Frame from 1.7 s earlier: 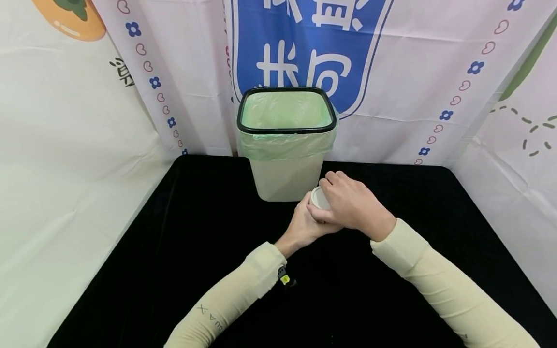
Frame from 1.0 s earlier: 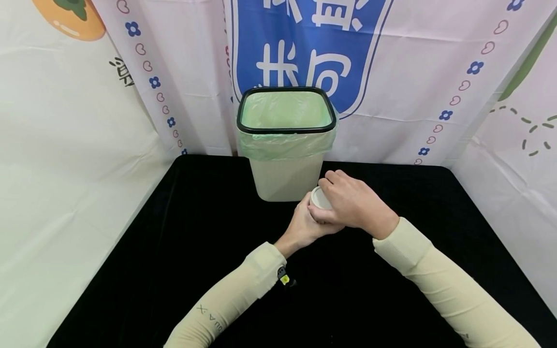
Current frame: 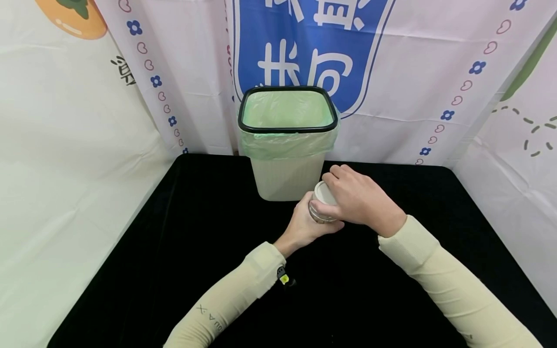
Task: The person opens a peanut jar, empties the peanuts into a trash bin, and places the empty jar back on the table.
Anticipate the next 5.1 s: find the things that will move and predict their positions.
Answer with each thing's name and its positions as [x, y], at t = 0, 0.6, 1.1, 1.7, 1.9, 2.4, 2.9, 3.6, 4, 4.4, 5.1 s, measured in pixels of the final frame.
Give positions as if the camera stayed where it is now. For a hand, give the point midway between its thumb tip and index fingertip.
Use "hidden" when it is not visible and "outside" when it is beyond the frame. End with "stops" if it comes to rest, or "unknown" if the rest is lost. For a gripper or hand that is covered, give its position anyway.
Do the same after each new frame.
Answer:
clear peanut jar: [320, 213] [321, 209] [320, 204] [312, 202] [309, 202] [306, 200] [301, 198] [293, 196] [290, 196] [283, 195] [270, 194]
white round jar lid: [327, 193] [333, 190] [343, 188] [349, 191] [352, 193] [353, 200] [356, 205] [356, 217] [357, 220] stops
left hand: [326, 206] [324, 204] [322, 204] [313, 204] [311, 204] [307, 203] [303, 200] [295, 198] [292, 198] [285, 197] [273, 194]
right hand: [314, 195] [319, 189] [329, 186] [336, 190] [338, 192] [340, 198] [341, 203] [341, 215] [341, 220] [341, 222] [340, 224]

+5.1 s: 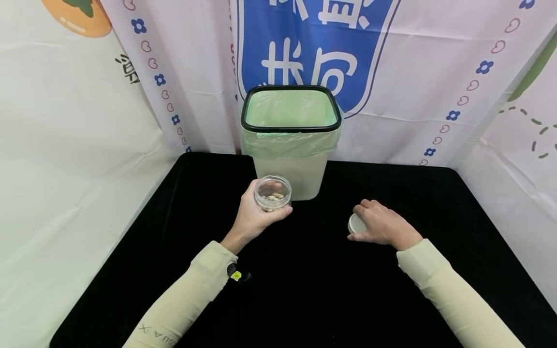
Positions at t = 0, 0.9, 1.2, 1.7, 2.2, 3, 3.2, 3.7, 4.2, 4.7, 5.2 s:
clear peanut jar: [272, 193] [258, 189] [253, 187] [246, 182] [239, 178] [234, 169] [231, 166] [224, 157] [220, 148] [216, 137] [215, 125]
left hand: [275, 194] [262, 190] [256, 187] [250, 182] [243, 179] [238, 171] [237, 167] [229, 158] [225, 150] [222, 138] [220, 126]
right hand: [342, 224] [341, 227] [341, 228] [341, 228] [341, 220] [342, 196] [341, 191] [341, 178] [341, 160] [341, 142] [339, 125]

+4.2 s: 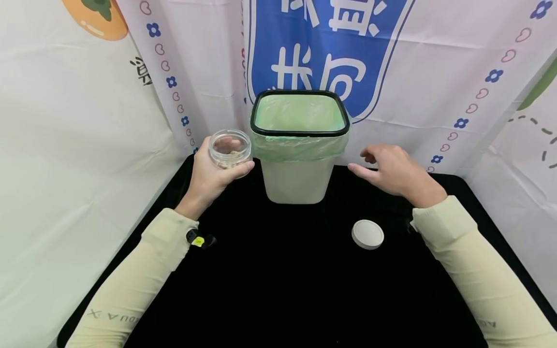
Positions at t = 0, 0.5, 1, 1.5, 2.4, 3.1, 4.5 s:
clear peanut jar: [230, 150] [227, 139] [226, 127] [226, 112] [238, 97] [241, 92] [250, 85]
left hand: [234, 152] [232, 140] [231, 128] [232, 114] [241, 100] [244, 96] [250, 89]
right hand: [348, 164] [349, 147] [347, 130] [346, 115] [335, 123] stops

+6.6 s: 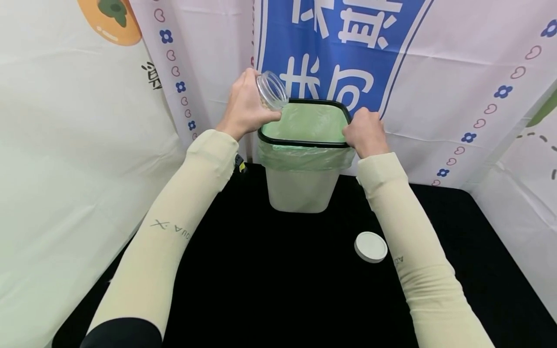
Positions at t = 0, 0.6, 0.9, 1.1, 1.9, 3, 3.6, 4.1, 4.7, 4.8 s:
clear peanut jar: [271, 91] [275, 92] [277, 93] [277, 93] [278, 94] [280, 94] [282, 95] stops

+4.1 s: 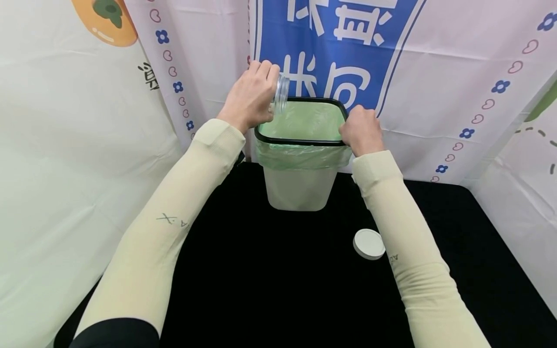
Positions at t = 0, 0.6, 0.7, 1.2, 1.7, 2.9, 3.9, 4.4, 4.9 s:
clear peanut jar: [279, 94] [280, 96] [280, 96] [281, 96] [284, 97] [287, 99] [290, 99] stops
left hand: [263, 93] [262, 93] [262, 92] [264, 90] [267, 89] [271, 90] [271, 85] stops

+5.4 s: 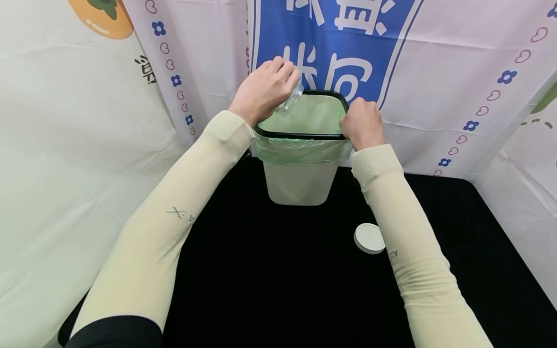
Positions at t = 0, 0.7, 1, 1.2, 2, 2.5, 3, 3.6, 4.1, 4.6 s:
clear peanut jar: [292, 96] [294, 99] [294, 99] [294, 100] [299, 101] [301, 102] [300, 100] [296, 100] [287, 95] [282, 90]
left hand: [275, 81] [281, 79] [281, 79] [282, 79] [292, 81] [294, 82] [294, 80] [284, 78] [268, 80] [264, 88]

